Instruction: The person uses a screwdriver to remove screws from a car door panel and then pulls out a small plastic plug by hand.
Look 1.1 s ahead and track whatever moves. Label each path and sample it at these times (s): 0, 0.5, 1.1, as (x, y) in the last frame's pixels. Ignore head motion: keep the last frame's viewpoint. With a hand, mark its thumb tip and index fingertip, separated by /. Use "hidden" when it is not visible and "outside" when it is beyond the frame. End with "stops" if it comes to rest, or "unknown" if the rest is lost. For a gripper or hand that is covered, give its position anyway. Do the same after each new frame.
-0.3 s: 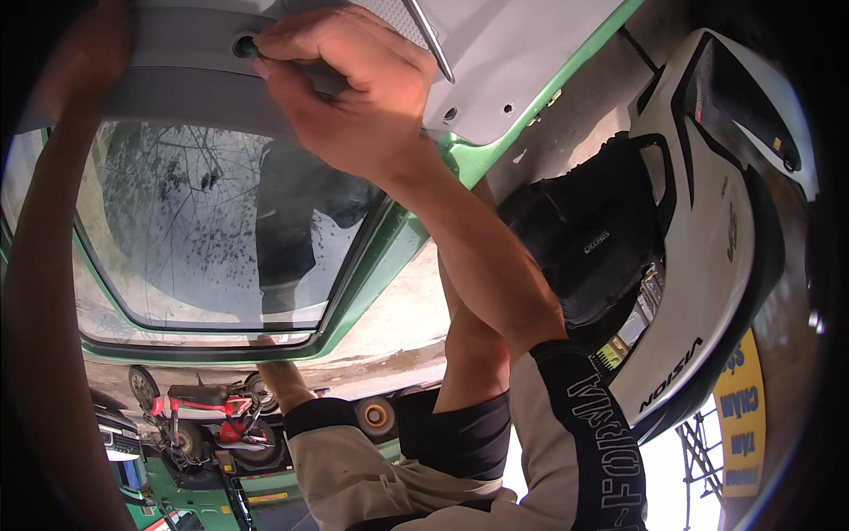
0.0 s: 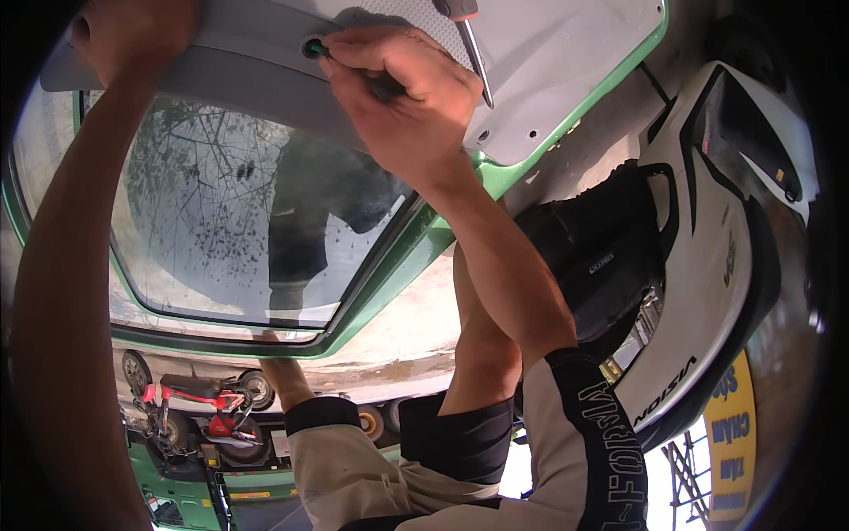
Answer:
right hand: (339, 56)/(347, 54) (341, 53)/(336, 43) (335, 52)/(329, 50)

